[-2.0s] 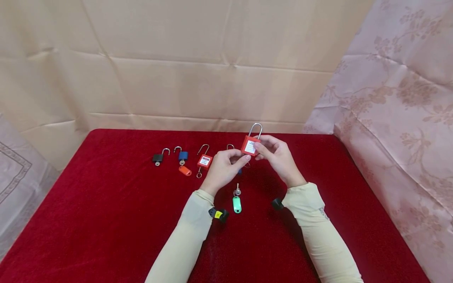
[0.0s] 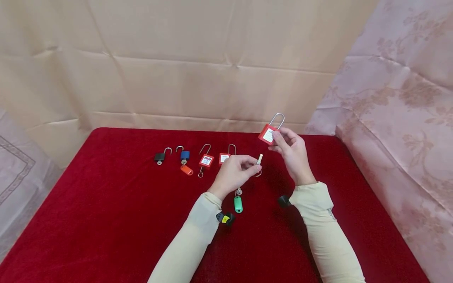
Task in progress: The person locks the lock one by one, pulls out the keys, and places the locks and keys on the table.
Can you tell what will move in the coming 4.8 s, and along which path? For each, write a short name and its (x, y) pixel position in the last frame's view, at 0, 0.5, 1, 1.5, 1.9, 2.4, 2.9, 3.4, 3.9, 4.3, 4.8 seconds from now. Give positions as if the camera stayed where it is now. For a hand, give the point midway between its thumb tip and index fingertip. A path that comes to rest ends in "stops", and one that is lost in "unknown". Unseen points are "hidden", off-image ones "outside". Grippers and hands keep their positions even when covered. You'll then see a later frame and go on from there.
red padlock with white label: (269, 134) (271, 139) (272, 142) (269, 145) (268, 146) (266, 147) (265, 148) (265, 148) (264, 152) (263, 156) (263, 160)
silver key on ring: (258, 164) (262, 169) (267, 175) (265, 186) (267, 191) (264, 191) (262, 189) stops
left hand: (260, 166) (263, 173) (268, 177) (265, 188) (266, 193) (262, 192) (262, 192) (261, 185) (259, 165) (260, 166) (261, 170)
right hand: (273, 132) (275, 137) (276, 139) (273, 142) (272, 143) (270, 144) (270, 145) (269, 145) (267, 148) (265, 153) (265, 157)

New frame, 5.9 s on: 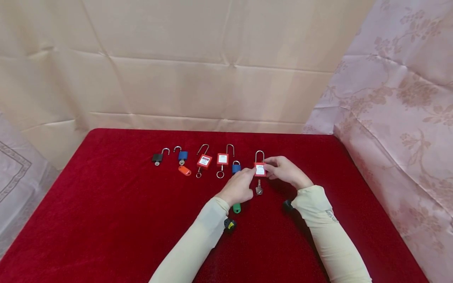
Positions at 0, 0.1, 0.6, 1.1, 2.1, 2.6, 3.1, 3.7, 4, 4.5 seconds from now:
left hand: (254, 178) (254, 178) (255, 179) (250, 169) (227, 160) (225, 162) (226, 163) (226, 159) (226, 156) (231, 156)
right hand: (264, 166) (263, 166) (263, 167) (263, 160) (239, 148) (239, 150) (238, 151) (238, 151) (239, 149) (237, 143)

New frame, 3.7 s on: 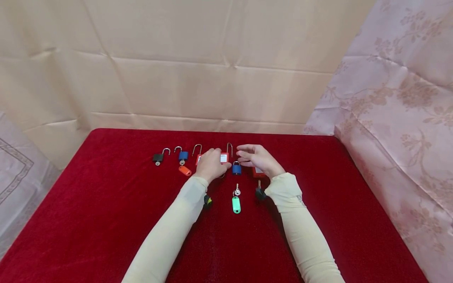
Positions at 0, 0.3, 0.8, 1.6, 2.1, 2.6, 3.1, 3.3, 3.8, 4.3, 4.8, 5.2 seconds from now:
right hand: (239, 151) (239, 149) (237, 143) (238, 137) (238, 136) (238, 137) (238, 137) (238, 137) (237, 138) (236, 139) stops

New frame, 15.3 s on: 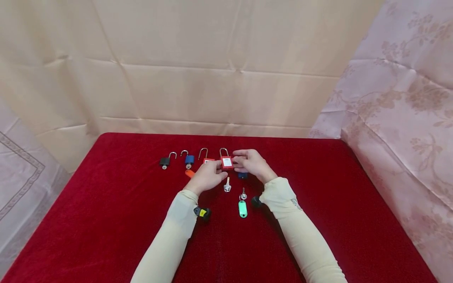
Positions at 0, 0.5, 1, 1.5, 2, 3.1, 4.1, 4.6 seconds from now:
red padlock with key inserted: (208, 160) (208, 160) (208, 160) (208, 160) (209, 164) (208, 165) (208, 169) (210, 170)
left hand: (228, 170) (226, 170) (226, 168) (214, 159) (210, 162) (206, 164) (212, 171) (213, 171)
right hand: (233, 157) (232, 159) (232, 159) (230, 157) (226, 163) stops

